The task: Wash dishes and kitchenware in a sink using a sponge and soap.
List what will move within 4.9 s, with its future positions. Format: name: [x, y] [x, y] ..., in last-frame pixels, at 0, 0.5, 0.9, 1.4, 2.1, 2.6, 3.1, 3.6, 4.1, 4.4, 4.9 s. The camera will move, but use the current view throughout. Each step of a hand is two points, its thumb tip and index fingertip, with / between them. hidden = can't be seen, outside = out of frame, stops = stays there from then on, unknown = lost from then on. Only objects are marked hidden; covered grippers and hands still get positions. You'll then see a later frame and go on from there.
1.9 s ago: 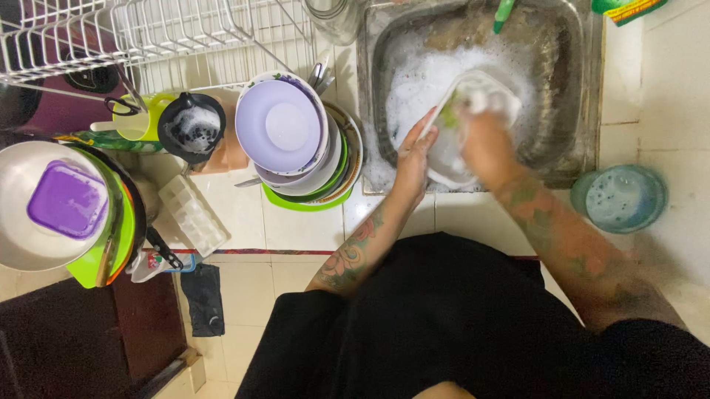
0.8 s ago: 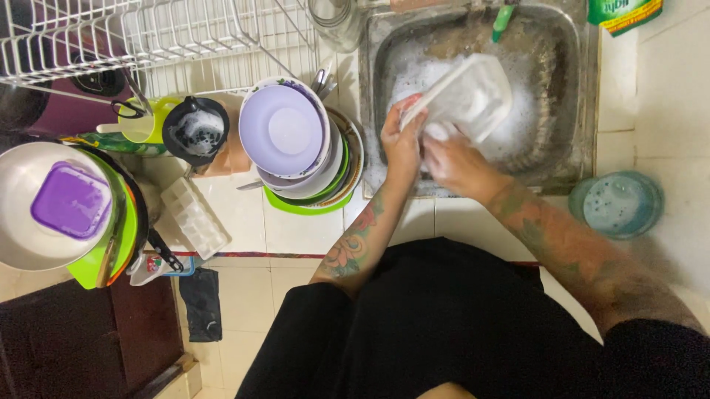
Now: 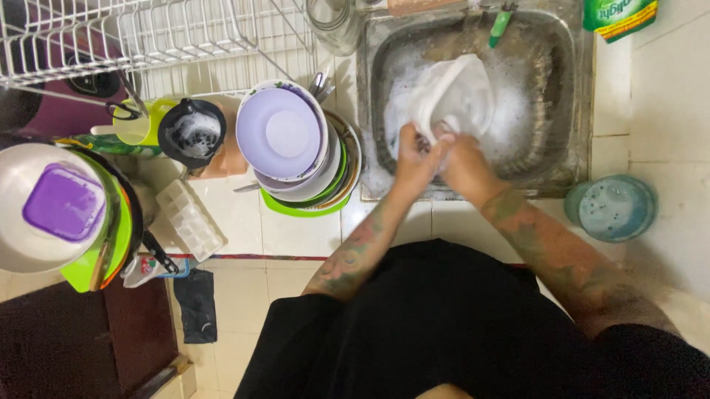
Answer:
clear rectangular plastic container: [455, 105] [440, 117] [434, 124] [448, 132] [448, 146] [477, 138] [468, 121] [456, 147] [446, 113] [464, 136] [478, 133]
green sponge: [446, 145] [448, 151] [449, 156] [454, 145] [458, 152] [441, 152] [447, 140] [530, 111] [442, 147] [469, 95] [508, 87]
left hand: [449, 139]/[430, 123] [414, 120]/[407, 112] [417, 124]/[411, 110] [413, 134]/[415, 130] [417, 135]/[421, 128] [429, 131]/[436, 127] [418, 143]/[430, 119] [397, 123]/[421, 126] [401, 115]/[424, 144] [445, 144]/[455, 155] [417, 128]/[431, 134]
right hand: [440, 155]/[433, 151] [440, 181]/[426, 162] [442, 172]/[429, 169] [450, 166]/[440, 152] [467, 158]/[464, 147] [444, 154]/[438, 129] [433, 152]/[437, 129] [515, 112]/[505, 114] [432, 157]/[433, 151] [470, 91]/[458, 89] [481, 120]/[480, 105]

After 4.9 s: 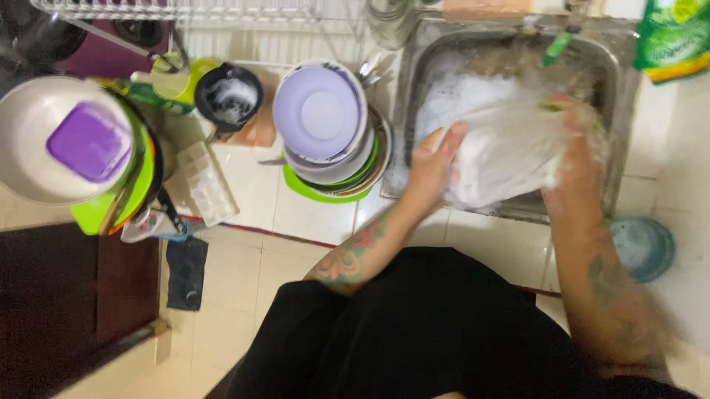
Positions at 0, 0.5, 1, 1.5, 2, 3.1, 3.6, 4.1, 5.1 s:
clear rectangular plastic container: [513, 150] [487, 144] [187, 178] [241, 189] [252, 180] stops
green sponge: [557, 109] [534, 143] [614, 188] [614, 195] [669, 260] hidden hidden hidden [632, 240]
left hand: [460, 129]/[470, 139] [483, 132]/[494, 138] [239, 208]/[230, 207] [265, 219]/[244, 188] [478, 33]/[444, 5] unknown
right hand: [522, 136]/[524, 121] [520, 135]/[533, 107] [654, 168]/[631, 156] [657, 179]/[623, 170] [686, 264]/[676, 248] [580, 119]/[600, 95] outside outside/[571, 15] [494, 118]/[527, 76]

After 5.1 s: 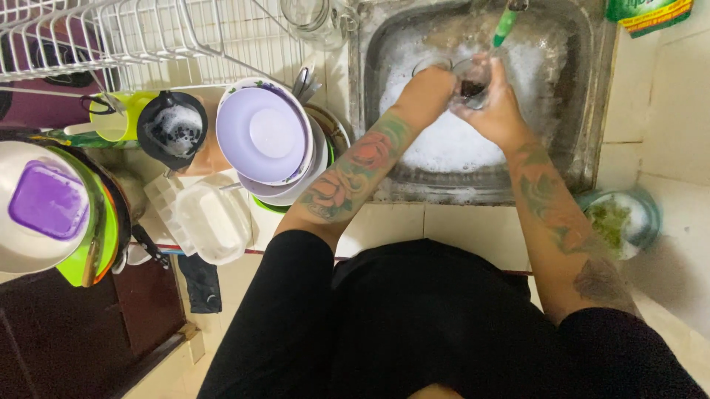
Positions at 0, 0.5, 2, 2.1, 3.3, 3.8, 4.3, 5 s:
green sponge: [609, 223] [609, 223] [609, 223] [609, 223] [609, 223] [609, 223] [609, 223] [694, 188]
clear drinking glass: [433, 80] [431, 134] [487, 78] [497, 73] [491, 60] [461, 88] [428, 113] [474, 136]
clear drinking glass: [473, 84] [476, 95] [527, 105] [556, 101] [564, 76] stops
left hand: [446, 100]/[452, 96] [421, 108]/[429, 108] [493, 102]/[493, 48] [504, 99]/[496, 42] [501, 87]/[493, 33] [453, 63]/[477, 87] [411, 88]/[442, 107] [457, 100]/[493, 110]
right hand: [450, 105]/[480, 49] [487, 61]/[471, 75] [553, 91]/[508, 89] [584, 81]/[522, 94] [561, 52]/[603, 9] unknown

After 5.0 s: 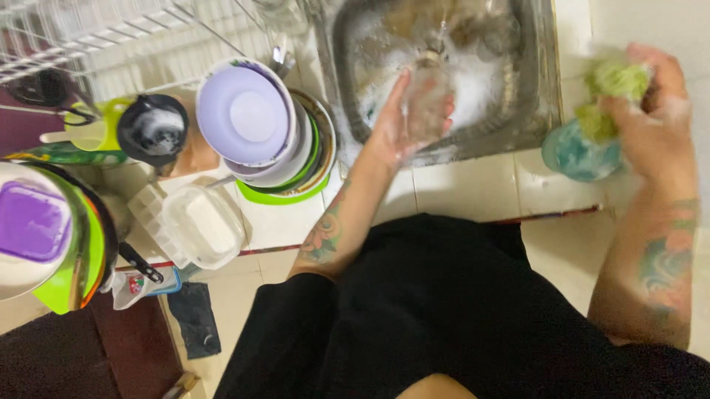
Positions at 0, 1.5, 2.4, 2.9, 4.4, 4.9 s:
green sponge: [612, 94] [445, 63] [437, 54] [444, 53] [418, 94] hidden
clear drinking glass: [428, 102] [449, 67] [421, 69] [426, 89] [414, 86] [416, 86]
left hand: [405, 70]/[440, 78] [415, 34]/[455, 33] [404, 48]/[418, 54] [406, 56]/[441, 65] [386, 54]/[386, 62] [402, 58]/[414, 63]
right hand: [600, 102]/[620, 66] [443, 36]/[447, 28] [428, 46]/[442, 38] [443, 41]/[444, 34] [428, 119]/[417, 79] [429, 116]/[416, 109]

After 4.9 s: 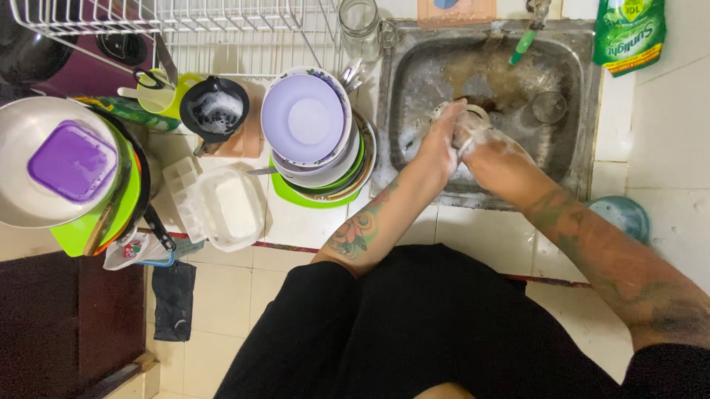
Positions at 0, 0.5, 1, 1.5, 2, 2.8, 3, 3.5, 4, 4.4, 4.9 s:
green sponge: hidden hidden hidden [470, 98] [473, 98] [466, 131] [471, 133] [486, 137] [537, 156] [467, 109] [458, 89]
clear drinking glass: [466, 127] [471, 112] [474, 106] [477, 112] [480, 108] [463, 120] [468, 120] [458, 96] [459, 103] [463, 107] [467, 98]
left hand: [461, 100]/[468, 107] [472, 86]/[473, 96] [476, 91]/[484, 89] [475, 97]/[488, 98] [476, 88]/[490, 92] [464, 102]/[483, 100] [483, 103]/[481, 117] [464, 83]/[470, 86] [444, 69]/[468, 78] [452, 77]/[475, 89] [471, 106]/[448, 81]
right hand: [474, 157]/[463, 148] [472, 146]/[471, 135] [464, 136]/[463, 116] [469, 130]/[460, 116] [465, 135]/[462, 115] [459, 145]/[457, 124] [468, 157]/[462, 146] [508, 151]/[488, 127] [564, 161]/[537, 146] [472, 143]/[461, 117] [461, 131]/[457, 110]

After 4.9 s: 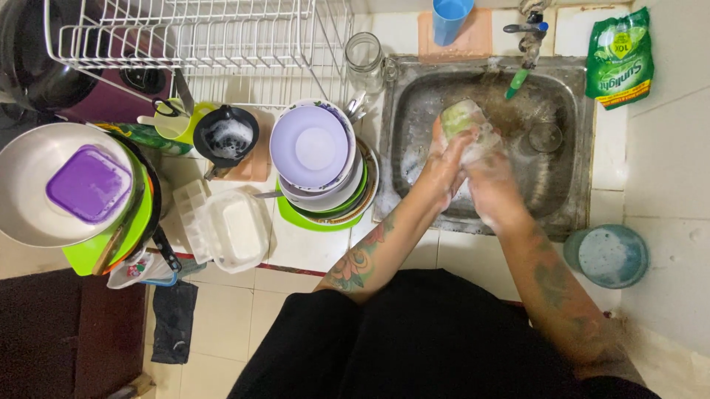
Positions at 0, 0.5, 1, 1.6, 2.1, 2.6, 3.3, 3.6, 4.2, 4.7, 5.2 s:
green sponge: [459, 120] [464, 135] [532, 168] [506, 156] [510, 128] [521, 136] [503, 142] [498, 146] [495, 154] [485, 173] [616, 213]
clear drinking glass: [468, 127] [466, 140] [452, 137] [476, 128] [477, 142] [483, 158] [476, 159] [471, 163] [469, 172] [448, 160] [202, 127]
left hand: [472, 136]/[451, 112] [473, 129]/[481, 123] [433, 104]/[457, 113] [466, 126]/[461, 120] [462, 129]/[470, 122] [464, 131]/[492, 145] [461, 133]/[487, 146] [464, 138]/[477, 141] [472, 133]/[488, 137] [434, 129]/[453, 136] [230, 111]/[182, 112]
right hand: [463, 159]/[459, 139] [460, 165]/[457, 138] [556, 166]/[523, 152] [528, 155]/[511, 147] [492, 127]/[502, 106] [502, 121]/[502, 125] [489, 129]/[491, 131] [489, 135]/[493, 133] [484, 143]/[487, 131] [468, 179]/[482, 151] [599, 225]/[621, 220]

